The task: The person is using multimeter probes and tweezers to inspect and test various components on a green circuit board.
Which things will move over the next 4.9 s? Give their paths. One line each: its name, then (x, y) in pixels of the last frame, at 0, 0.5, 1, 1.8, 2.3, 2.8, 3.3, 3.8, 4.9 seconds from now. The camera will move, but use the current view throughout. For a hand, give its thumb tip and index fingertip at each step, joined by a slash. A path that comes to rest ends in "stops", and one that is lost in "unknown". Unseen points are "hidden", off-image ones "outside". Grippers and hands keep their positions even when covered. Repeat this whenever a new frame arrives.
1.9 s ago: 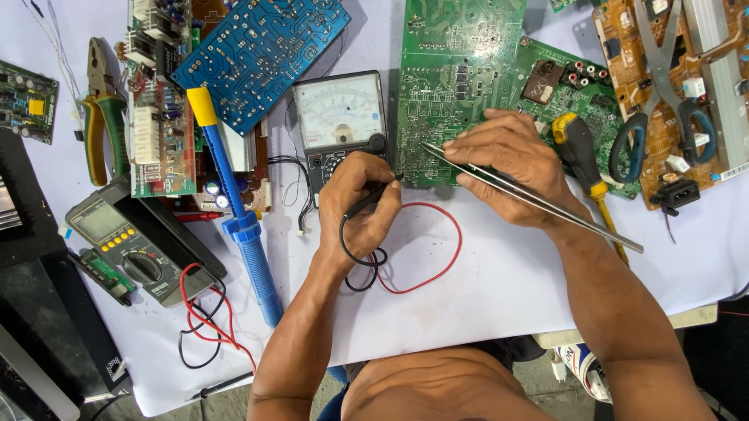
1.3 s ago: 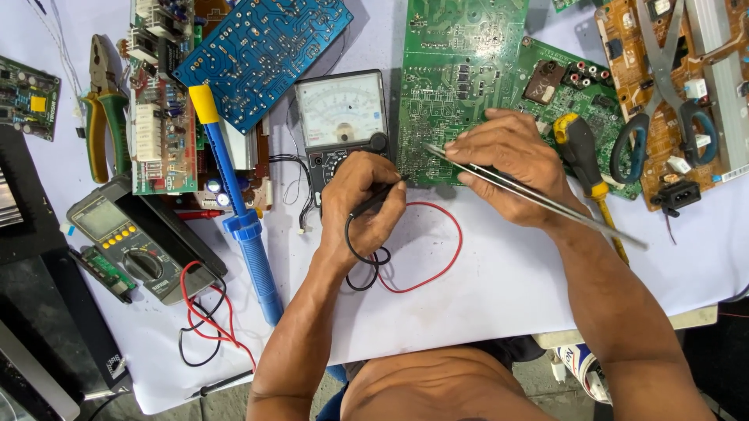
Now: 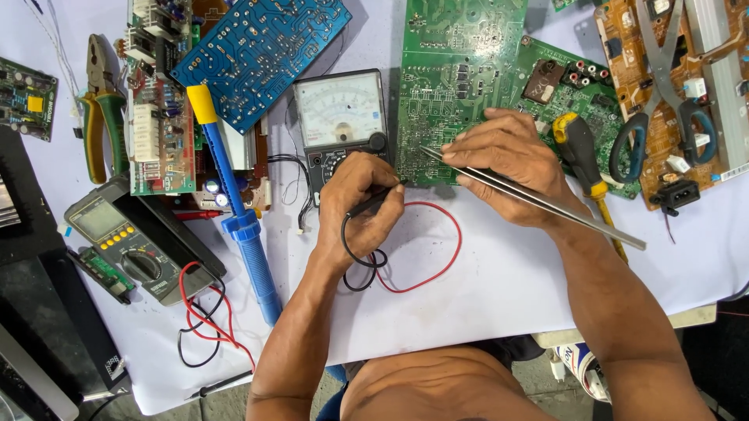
long metal tweezers: (532, 198) (545, 196) (536, 197) (525, 207) (519, 205) (516, 207) (522, 208) (518, 204) (524, 201)
left hand: (400, 185)/(396, 187) (396, 181)/(394, 183) (395, 179)/(393, 181) (403, 176)/(397, 177) (413, 185)/(407, 178) (406, 177)/(402, 173) (412, 182)/(405, 174) (411, 178)/(405, 174) (400, 171)/(399, 165)
right hand: (456, 178)/(447, 163) (458, 186)/(449, 176) (456, 177)/(448, 161) (451, 176)/(444, 162) (450, 175)/(442, 154) (453, 170)/(444, 151) (451, 175)/(445, 158) (457, 164)/(449, 146) (452, 170)/(445, 151)

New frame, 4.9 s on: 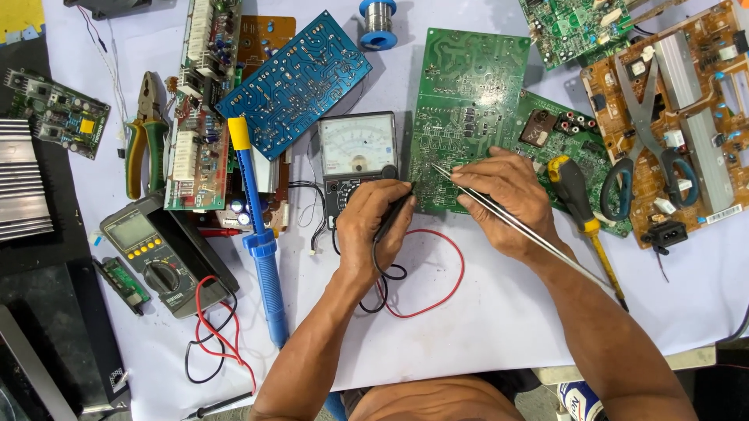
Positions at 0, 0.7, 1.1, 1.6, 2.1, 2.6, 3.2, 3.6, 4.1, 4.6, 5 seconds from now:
left hand: (412, 197)/(411, 191) (421, 210)/(418, 204) (417, 204)/(416, 197) (416, 202)/(413, 195) (419, 205)/(415, 198) (413, 198)/(410, 190) (415, 200)/(412, 191) (413, 198)/(410, 190) (413, 204)/(412, 198) (415, 205)/(414, 199) (409, 201)/(409, 196)

